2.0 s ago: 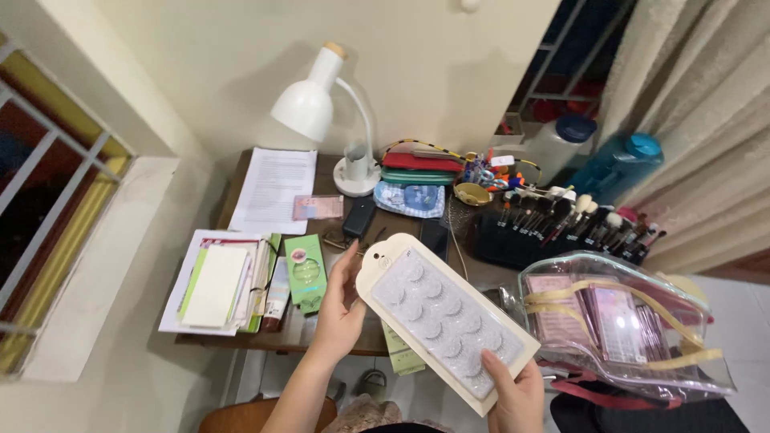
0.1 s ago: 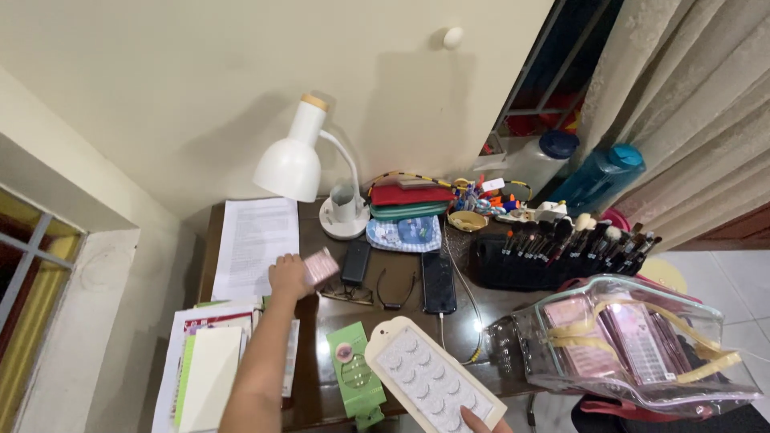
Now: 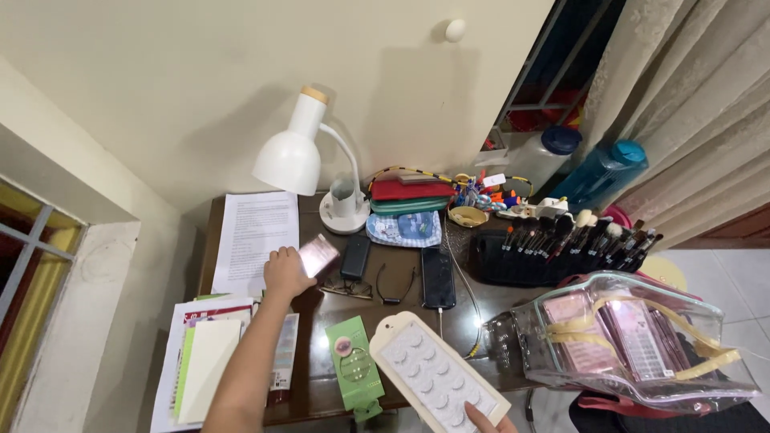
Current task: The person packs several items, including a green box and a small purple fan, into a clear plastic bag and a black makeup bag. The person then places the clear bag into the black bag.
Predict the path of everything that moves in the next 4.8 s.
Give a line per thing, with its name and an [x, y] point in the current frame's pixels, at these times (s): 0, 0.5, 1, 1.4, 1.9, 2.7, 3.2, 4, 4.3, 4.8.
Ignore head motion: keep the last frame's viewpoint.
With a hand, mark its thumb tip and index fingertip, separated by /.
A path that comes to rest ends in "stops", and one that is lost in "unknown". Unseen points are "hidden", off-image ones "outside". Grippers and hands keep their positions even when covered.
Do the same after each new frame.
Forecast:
cream false-eyelash card: [436, 375] [512, 369] [470, 377] [473, 337] [494, 361] stops
small pink eyelash case: [316, 255] [422, 366] [420, 327] [589, 407] [657, 357] [615, 341] [613, 334] [601, 333] hidden hidden
clear zip bag with yellow trim: [632, 342] [632, 342] [632, 342] [632, 342] [639, 349] [646, 347] [646, 347] [638, 351] [621, 346] [626, 343]
left hand: [314, 282]/[294, 257] [391, 382]/[406, 341] [419, 365]/[403, 318] [559, 411]/[592, 364] [651, 396]/[620, 354] [635, 378]/[615, 372] [634, 364]/[618, 363] [618, 352]/[610, 345] [598, 328]/[593, 304] [595, 306]/[605, 284]
right hand: [468, 404]/[471, 384] [545, 405]/[543, 381] [493, 400]/[489, 390] [607, 400]/[564, 386] [668, 356]/[655, 347] [604, 329]/[599, 321] [603, 342]/[602, 343] [645, 354]/[648, 327] [629, 348]/[636, 324] [648, 338]/[652, 312]

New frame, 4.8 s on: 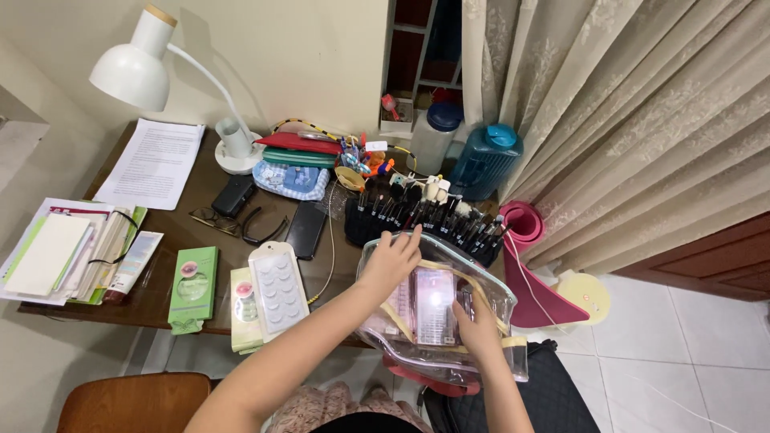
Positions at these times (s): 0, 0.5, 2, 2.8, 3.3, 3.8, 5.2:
cream false-eyelash card: [279, 289] [279, 289] [272, 281] [310, 308] [305, 293] [401, 417] hidden
bright green eyelash box: [194, 286] [194, 286] [185, 278] [230, 289] [248, 288] [327, 355] [474, 400]
pale yellow-green eyelash box: [244, 309] [244, 309] [244, 309] [248, 305] [287, 287] [308, 387] hidden
left hand: [401, 262]/[414, 242] [403, 255]/[403, 248] [204, 301]/[174, 291] [226, 304]/[233, 295] [224, 297]/[242, 286] [303, 338]/[341, 312] [466, 357]/[478, 314]
right hand: [454, 303]/[471, 283] [433, 308]/[461, 283] [283, 300]/[313, 275] [317, 329]/[330, 324] [314, 314]/[329, 295] [401, 356]/[392, 334] [480, 412]/[466, 351]

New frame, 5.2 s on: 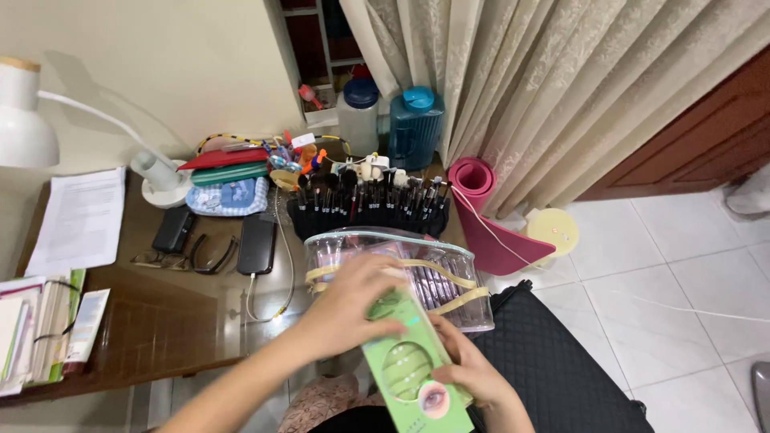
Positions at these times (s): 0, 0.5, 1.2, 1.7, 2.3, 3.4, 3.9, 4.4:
cream false-eyelash card: hidden [384, 255] [429, 229] [338, 209] [404, 202] [469, 258] [458, 255] [458, 257]
bright green eyelash box: [415, 367] [381, 284] [427, 270] [356, 240] [413, 240] [459, 285] [438, 279] [438, 282]
pale yellow-green eyelash box: hidden [411, 290] [444, 229] [345, 212] [418, 197] [465, 260] [450, 263] [449, 268]
clear zip bag with yellow trim: [397, 283] [397, 283] [385, 304] [410, 305] [399, 296] [404, 296] [394, 291] [398, 293]
left hand: [398, 328]/[400, 283] [379, 270]/[376, 249] [425, 265]/[412, 241] [355, 239]/[336, 226] [410, 240]/[391, 221] [414, 293]/[408, 281] [388, 268]/[397, 261] [373, 252]/[406, 230]
right hand: [435, 375]/[418, 319] [439, 297]/[440, 274] [451, 325]/[459, 332] [425, 330]/[425, 328] [449, 344]/[438, 340] [467, 299]/[480, 270] [451, 298]/[477, 277] [449, 302]/[475, 279]

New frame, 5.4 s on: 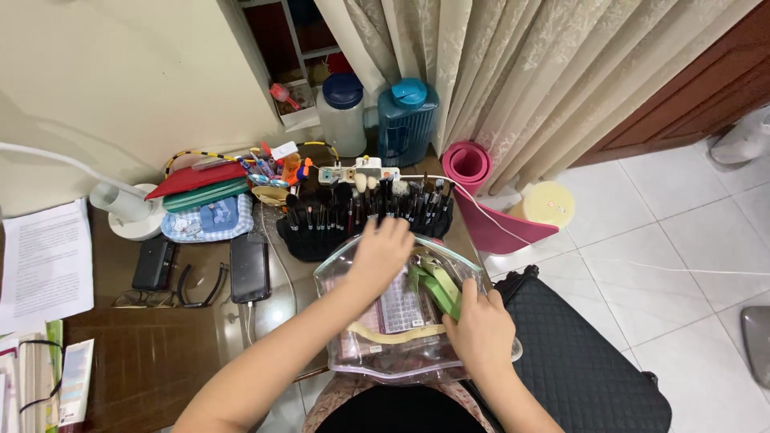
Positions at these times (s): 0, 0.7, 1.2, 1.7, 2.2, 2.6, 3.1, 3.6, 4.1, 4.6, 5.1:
cream false-eyelash card: [445, 277] [442, 263] [445, 274] [454, 280] [454, 286] [453, 290] stops
bright green eyelash box: [436, 292] [433, 296] [433, 296] [441, 292] [448, 303] [443, 314] [426, 293] [429, 308] [434, 312] stops
pale yellow-green eyelash box: [443, 284] [439, 284] [440, 286] [449, 280] [458, 302] [455, 316] [434, 284] [443, 309] [447, 311] [444, 302] [444, 302]
clear zip bag with yellow trim: [409, 310] [410, 309] [414, 313] [408, 309] [408, 316] [400, 316] [398, 315] [393, 325] [396, 324] [406, 319] [412, 314]
clear plastic lash tray: hidden hidden hidden hidden hidden hidden [252, 231] [252, 231] [252, 231] [252, 231] [271, 222]
left hand: [398, 251]/[399, 238] [407, 219]/[401, 214] [418, 252]/[412, 250] [421, 259]/[421, 241] [436, 264]/[435, 259] [427, 264]/[427, 257] [454, 333]/[438, 293] [453, 324]/[436, 287] [428, 298]/[415, 262] [288, 260]/[290, 259] [263, 228]/[256, 239]
right hand: [448, 318]/[467, 295] [445, 321]/[459, 298] [438, 318]/[459, 295] [439, 302]/[468, 283] [440, 299]/[469, 296] [442, 281]/[462, 284] [439, 262]/[458, 262] [451, 285]/[458, 281] [450, 279]/[458, 278] [453, 311]/[468, 303] [467, 302]/[473, 300]

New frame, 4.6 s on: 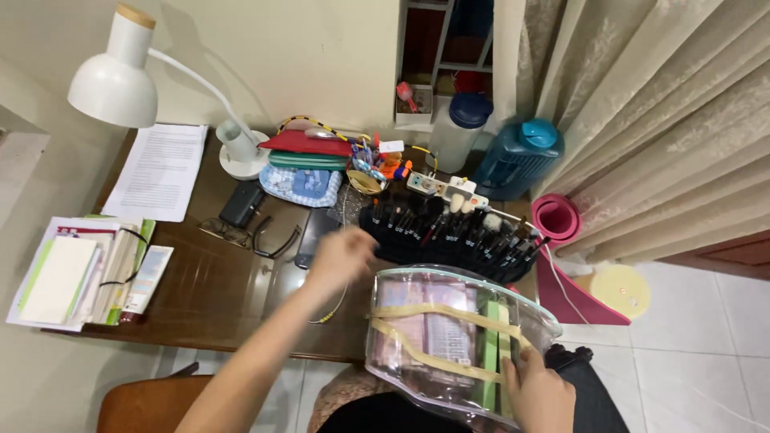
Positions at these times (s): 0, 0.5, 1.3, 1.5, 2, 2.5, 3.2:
clear zip bag with yellow trim: [457, 346] [461, 344] [462, 348] [470, 349] [467, 341] [482, 339] [476, 335]
clear plastic lash tray: [351, 207] [355, 204] [372, 205] [451, 289] [553, 360] [560, 362] [567, 363]
left hand: [371, 247]/[372, 247] [344, 207]/[334, 214] [342, 209]/[337, 210] [421, 276]/[427, 274] [521, 329]/[533, 337] [551, 317]/[532, 313] [532, 363]/[524, 346]
right hand: [509, 359]/[526, 358] [525, 356]/[529, 356] [522, 367]/[525, 368] [536, 366]/[531, 359] [526, 367]/[544, 336] [553, 382]/[558, 372] [552, 400]/[561, 349]

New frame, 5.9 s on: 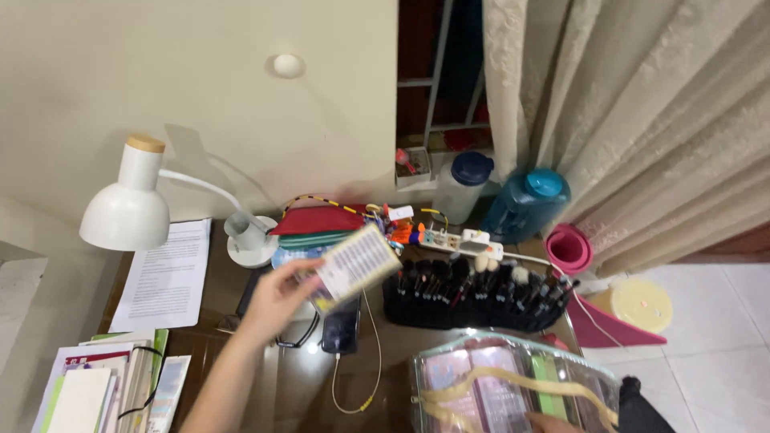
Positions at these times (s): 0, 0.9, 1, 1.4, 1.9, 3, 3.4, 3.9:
clear zip bag with yellow trim: [511, 385] [551, 432] [551, 431] outside outside stops
yellow-edged eyelash case: [350, 267] [526, 409] [526, 411] [524, 412] [464, 384] outside outside outside
left hand: [317, 282]/[323, 266] [518, 396]/[510, 353] [515, 405]/[510, 350] [513, 408]/[515, 356] [455, 393]/[444, 357] [466, 414]/[465, 400] [462, 412]/[453, 386] [468, 406]/[461, 387]
right hand: [536, 424]/[533, 409] outside outside outside outside outside outside/[501, 420] outside/[507, 427]

